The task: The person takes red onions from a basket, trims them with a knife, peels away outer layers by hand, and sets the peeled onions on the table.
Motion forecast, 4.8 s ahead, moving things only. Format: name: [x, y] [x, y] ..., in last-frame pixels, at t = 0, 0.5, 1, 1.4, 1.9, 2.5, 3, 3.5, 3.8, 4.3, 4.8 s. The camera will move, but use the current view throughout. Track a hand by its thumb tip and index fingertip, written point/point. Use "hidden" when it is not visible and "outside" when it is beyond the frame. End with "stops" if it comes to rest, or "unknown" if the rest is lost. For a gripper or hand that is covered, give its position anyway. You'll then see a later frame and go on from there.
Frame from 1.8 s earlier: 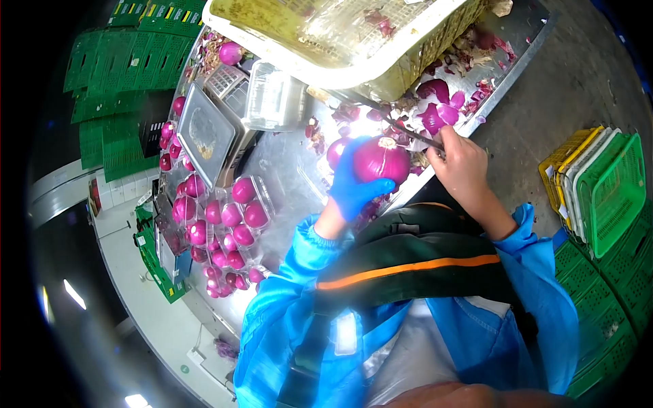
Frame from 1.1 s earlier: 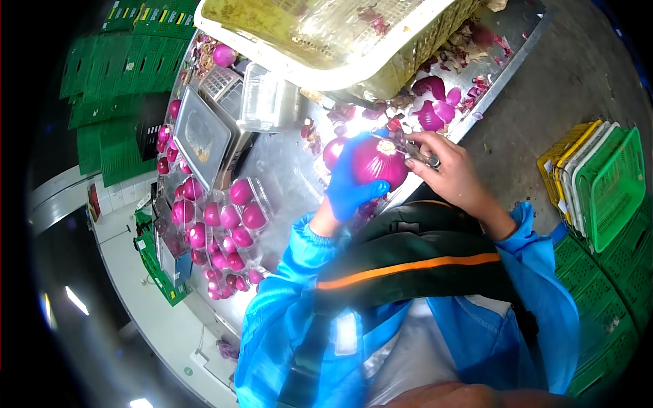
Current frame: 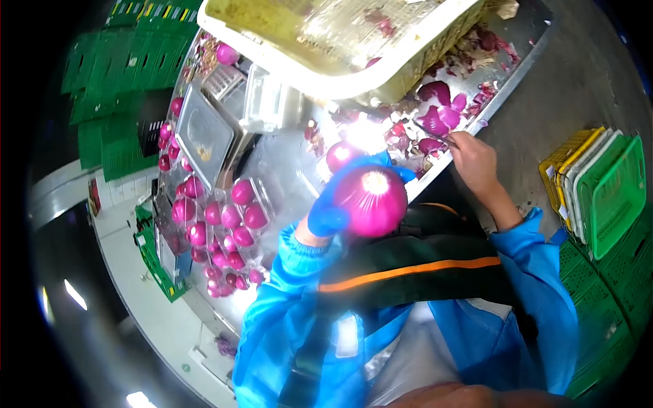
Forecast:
curved paring knife: [437, 137] [420, 156] [424, 163] [409, 166] [430, 148] [428, 166] [378, 153] [355, 151] [366, 147] [307, 147] [283, 196]
red onion: [370, 200] [382, 163] [385, 164] [390, 170] [387, 170] [409, 192] [377, 167] [350, 154] [351, 153] [287, 183] [165, 250]
red onion: [343, 157] [343, 157] [343, 157] [343, 157] [343, 157] [343, 157] [325, 181] [326, 181] [329, 179] [286, 216] [180, 252]
clear plastic tray: [312, 177] [312, 177] [312, 177] [312, 177] [312, 177] [312, 177] [329, 179] [337, 180] [343, 174] [298, 206] [175, 252]
left hand: [347, 217]/[388, 157] [406, 188]/[364, 133] [408, 194]/[368, 132] [413, 194]/[374, 138] [409, 196]/[373, 133] [394, 211]/[376, 159] [330, 192]/[316, 166] [319, 198]/[307, 180] [310, 169]/[305, 155] [278, 212]/[268, 194] [181, 262]/[183, 261]
right hand: [451, 144]/[452, 137] [409, 178]/[422, 167] [433, 174]/[438, 163] [432, 173]/[435, 169] [445, 159]/[449, 147] [421, 196]/[409, 169] [370, 190]/[382, 148] [350, 162]/[350, 137] [371, 160]/[374, 143] [315, 176]/[310, 163] [290, 211]/[290, 204]

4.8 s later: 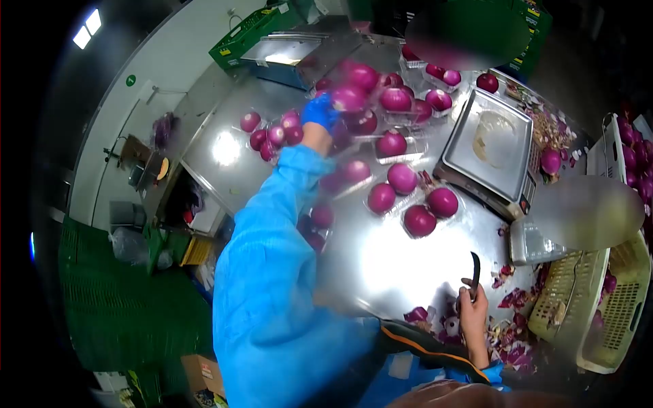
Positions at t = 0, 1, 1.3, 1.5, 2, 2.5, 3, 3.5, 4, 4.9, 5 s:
curved paring knife: [475, 277] [462, 273] [492, 294] [504, 315] [509, 335] [510, 341] [519, 356] [523, 362] [527, 374] [525, 361] [526, 360]
red onion: [593, 319] [593, 319] [593, 319] [593, 319] [593, 319] [593, 319] [593, 319] [607, 321] [624, 323] [527, 360] [530, 360]
clear plastic tray: hidden hidden [551, 247] [546, 241] [552, 246] [523, 299] [526, 317] [528, 334] [529, 349] hidden hidden
left hand: [324, 96]/[328, 99] [364, 71]/[362, 65] [534, 243]/[539, 236] [531, 266]/[529, 256] [532, 262]/[527, 253] [529, 294]/[520, 285] [612, 306]/[621, 306] [590, 324]/[595, 319] unknown
right hand: [464, 289]/[464, 282] [456, 281]/[455, 283] [482, 301]/[475, 300] [494, 321]/[492, 318] [501, 342]/[502, 336] [501, 347]/[501, 343] [518, 356]/[518, 355] [520, 364]/[525, 361] [523, 377]/[533, 373] [516, 370]/[534, 364] [516, 372]/[536, 365]

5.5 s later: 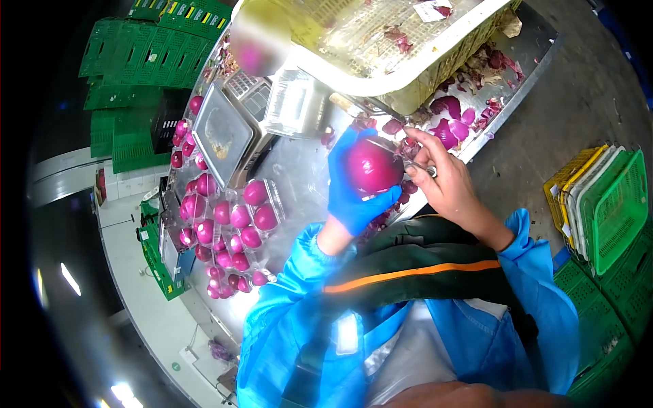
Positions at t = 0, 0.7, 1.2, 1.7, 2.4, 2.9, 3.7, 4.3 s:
curved paring knife: [406, 160] [437, 154] [396, 183] [423, 158] [394, 152] [418, 164] [430, 159] [442, 155]
red onion: [373, 166] [401, 172] [378, 177] [376, 180] [389, 186] [330, 180] [334, 173] [336, 169]
red onion: outside outside outside outside outside outside outside [308, 21]
left hand: [402, 191]/[354, 131] [394, 198]/[375, 149] [394, 192]/[373, 150] [391, 199]/[366, 150] [405, 207]/[374, 147] [339, 185]/[324, 154] outside outside
right hand: [410, 173]/[410, 138] [424, 171]/[413, 154] [422, 186]/[420, 177] [432, 171]/[428, 149] [382, 171]/[392, 147] [415, 171]/[419, 162] [453, 140]/[454, 127] [446, 150]/[447, 141]

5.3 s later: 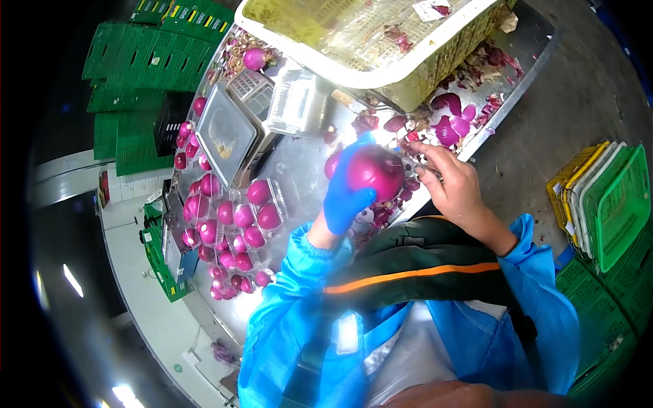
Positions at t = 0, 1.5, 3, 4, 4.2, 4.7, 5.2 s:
curved paring knife: [413, 160] [407, 160] [355, 157] [323, 189] [319, 185] [312, 180] [320, 175]
red onion: [336, 166] [336, 166] [226, 148] [227, 142] [224, 142] [184, 160] [191, 172]
red onion: [374, 174] [394, 173] [221, 127] [219, 123] [217, 123] [177, 155] hidden
clear plastic tray: [340, 179] [340, 179] [225, 142] [224, 134] [222, 134] [184, 160] [192, 171]
left hand: [376, 190]/[368, 140] [405, 192]/[383, 150] [220, 155]/[220, 150] [222, 153]/[223, 149] [219, 151]/[220, 143] [197, 161]/[193, 164] [198, 165]/[196, 170]
right hand: [418, 172]/[417, 143] [396, 192]/[399, 151] [359, 173]/[358, 162] [328, 196]/[325, 190] [325, 192]/[322, 187] [313, 188]/[315, 184] [322, 183]/[324, 179]

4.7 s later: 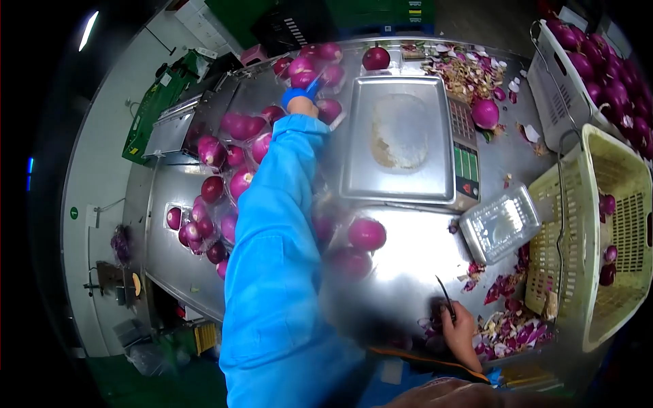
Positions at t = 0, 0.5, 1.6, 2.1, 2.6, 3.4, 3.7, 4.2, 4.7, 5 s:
curved paring knife: [447, 299] [446, 292] [484, 338] [503, 347] [517, 343] [496, 349] [499, 345] [506, 352] [528, 349] [538, 346]
red onion: [303, 78] [284, 91] hidden hidden hidden hidden hidden hidden hidden hidden
clear plastic tray: [303, 78] [285, 92] hidden hidden hidden hidden hidden hidden hidden hidden
clear plastic tray: [501, 224] [501, 224] [512, 225] [519, 243] [503, 291] [470, 331] [451, 331] [481, 334] stops
left hand: [316, 98]/[305, 93] [299, 95]/[290, 95] [500, 261]/[491, 247] [503, 267]/[489, 267] [498, 306]/[490, 308] [483, 321]/[471, 315] [451, 315]/[456, 305] [632, 267]/[645, 256] [593, 207]/[603, 196] [600, 224]/[605, 205]
right hand: [444, 308]/[445, 304] [444, 302]/[444, 297] [480, 343]/[483, 337] [501, 351]/[503, 345] [514, 348]/[517, 342] [493, 354]/[496, 349] [495, 352]/[497, 347] [505, 364]/[503, 358] [533, 346]/[530, 340] [538, 346]/[538, 343]

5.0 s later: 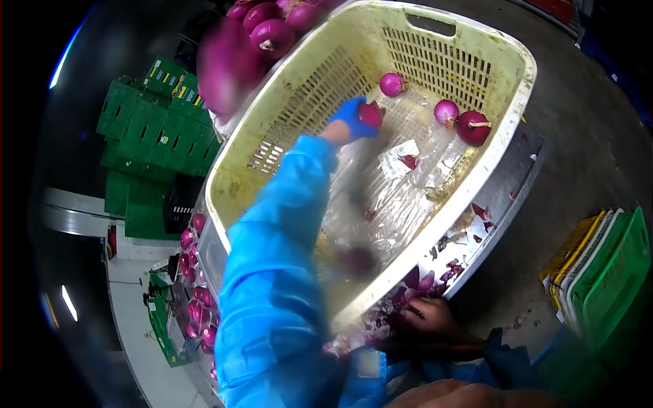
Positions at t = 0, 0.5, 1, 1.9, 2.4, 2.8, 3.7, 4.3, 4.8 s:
curved paring knife: [411, 310] [394, 345] [332, 366] [348, 355] [378, 334] [370, 345] [371, 342] [342, 362] [353, 364]
dark red onion: [369, 115] [303, 366] [322, 362] [337, 352] [335, 352] [343, 359] [342, 357] [337, 358] [346, 357]
left hand: [376, 129]/[370, 103] [270, 392]/[308, 345] [324, 385]/[320, 347] [348, 371]/[325, 335] [341, 374]/[326, 333] [340, 380]/[341, 338] [312, 352]/[352, 341] [344, 362]/[350, 352] [324, 353]/[350, 345]
right hand: [404, 313]/[409, 307] [387, 351]/[380, 343] [355, 368]/[343, 362] [370, 360]/[362, 351] [388, 345]/[386, 336] [363, 347]/[366, 340] [371, 352]/[374, 335] [360, 362]/[357, 359] [354, 369]/[352, 358]

